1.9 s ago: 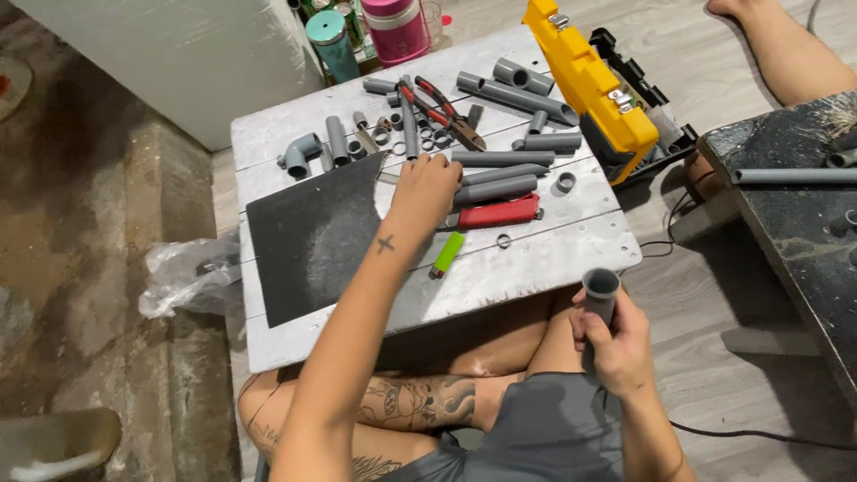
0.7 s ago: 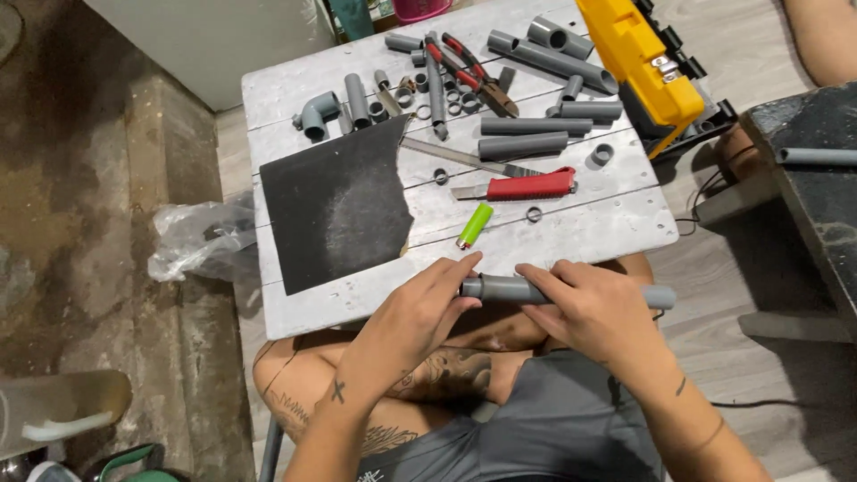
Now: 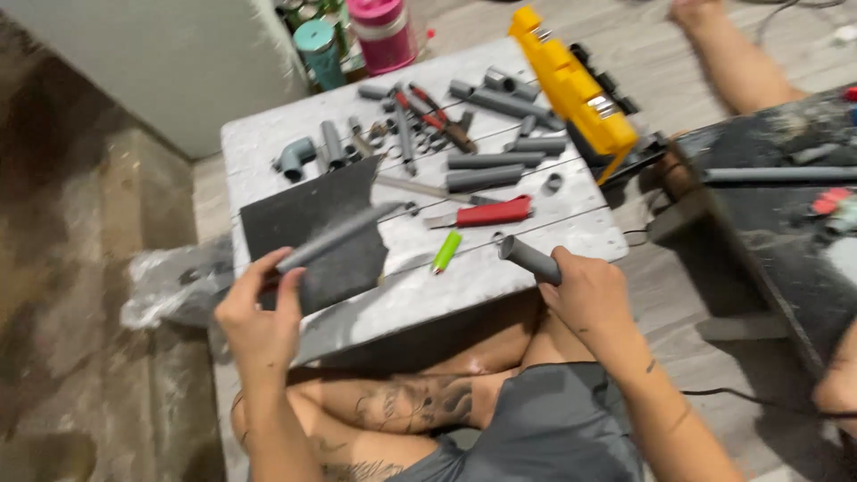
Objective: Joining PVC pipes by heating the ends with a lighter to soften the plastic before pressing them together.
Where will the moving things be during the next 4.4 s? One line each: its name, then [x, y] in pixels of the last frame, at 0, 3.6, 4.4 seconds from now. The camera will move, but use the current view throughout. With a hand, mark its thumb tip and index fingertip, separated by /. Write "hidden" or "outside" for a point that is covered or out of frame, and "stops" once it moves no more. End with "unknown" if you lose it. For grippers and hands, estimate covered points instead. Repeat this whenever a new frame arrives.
wide gray PVC pipe: [562, 278] [519, 208] [466, 80]
thin gray PVC pipe with slanted end: [337, 236] [409, 245] [409, 245]
left hand: [306, 268]/[296, 254] [404, 481]/[402, 464] [347, 112]/[354, 113]
right hand: [543, 285]/[561, 274] [497, 198]/[512, 215] [449, 79]/[460, 78]

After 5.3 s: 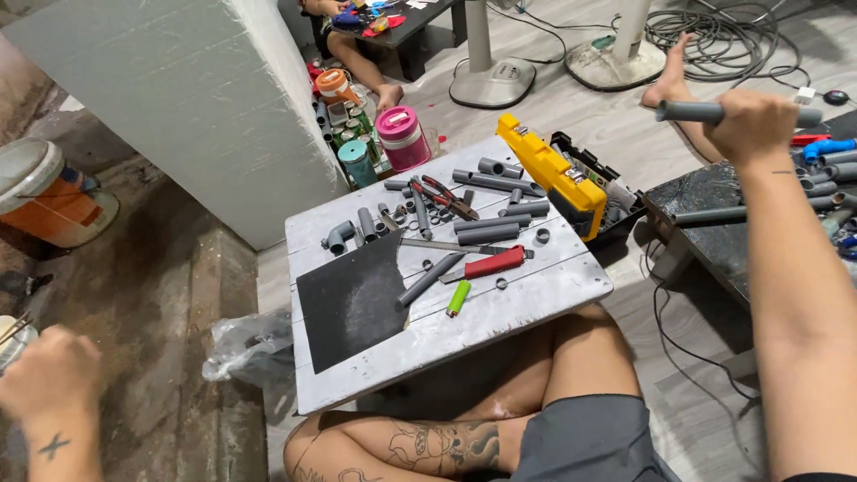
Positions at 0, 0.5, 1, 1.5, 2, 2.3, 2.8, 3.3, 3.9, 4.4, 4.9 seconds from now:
wide gray PVC pipe: [739, 114] [779, 67] [757, 74] [466, 231] [611, 141] [747, 141] [638, 304] [484, 382] [483, 345] [492, 341] [490, 372]
right hand: [720, 84]/[728, 114] [762, 54]/[771, 55] [743, 56]/[745, 67] [431, 247]/[433, 250] [601, 129]/[601, 142] [732, 133]/[744, 134] [638, 286]/[653, 308] [477, 398]/[486, 404] [536, 325]/[526, 288] [520, 342]/[513, 325] [517, 353]/[508, 315]

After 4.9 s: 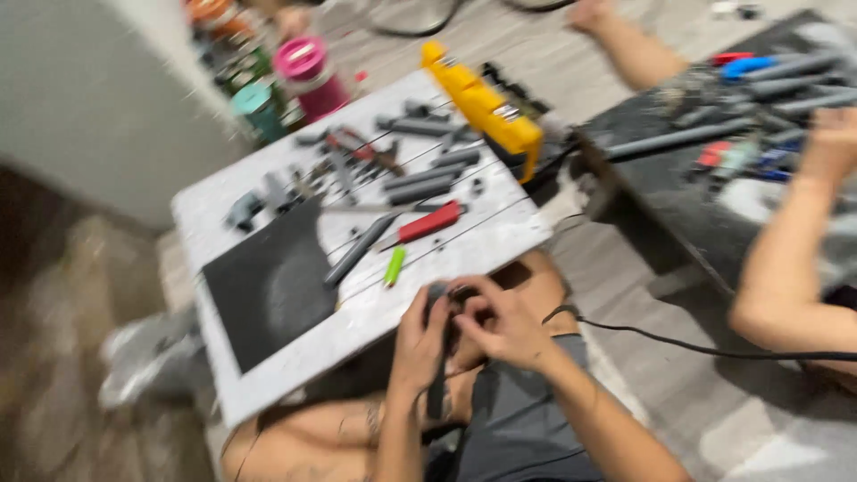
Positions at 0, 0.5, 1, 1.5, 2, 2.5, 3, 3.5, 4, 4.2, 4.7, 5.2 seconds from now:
wide gray PVC pipe: [437, 348] [419, 355] [414, 365] [387, 395] [391, 374] [361, 349] [346, 340] [406, 409] [411, 420] [411, 416] stops
green lighter: [394, 266] [394, 266] [394, 266] [394, 266] [394, 266] [394, 266] [399, 275] [452, 350] [453, 359] [456, 362] [459, 363] [455, 357]
left hand: [442, 302]/[455, 288] [435, 341]/[441, 334] [450, 370]/[442, 354] [455, 390]/[450, 356] [447, 364]/[440, 329] [388, 342]/[380, 326] [367, 336]/[369, 318] [417, 398]/[416, 388] [421, 388]/[423, 390] [420, 386]/[423, 391] [417, 386]/[426, 397] [417, 380]/[426, 405]
right hand: [463, 323]/[450, 284] [474, 344]/[455, 339] [479, 381]/[453, 363] [466, 415]/[464, 396] [456, 377]/[466, 375] [472, 349]/[449, 330] [407, 286]/[398, 282] [455, 357]/[446, 364] [442, 362]/[468, 386] [457, 364]/[470, 375] [462, 363]/[465, 373] [461, 351]/[468, 372]

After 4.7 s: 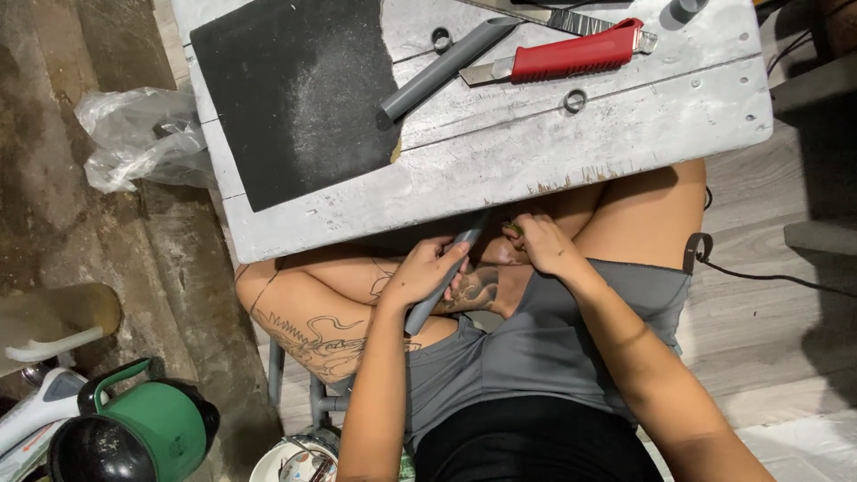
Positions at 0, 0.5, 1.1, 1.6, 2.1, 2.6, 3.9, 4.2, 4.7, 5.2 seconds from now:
right hand: [516, 229]/[514, 236] [521, 216]/[523, 243] [504, 227]/[512, 252] [506, 226]/[525, 254] [508, 232]/[509, 239] [505, 236]/[517, 252] [509, 237]/[517, 252] [508, 238]/[516, 252] [511, 233]/[519, 253] [512, 233]/[523, 254]

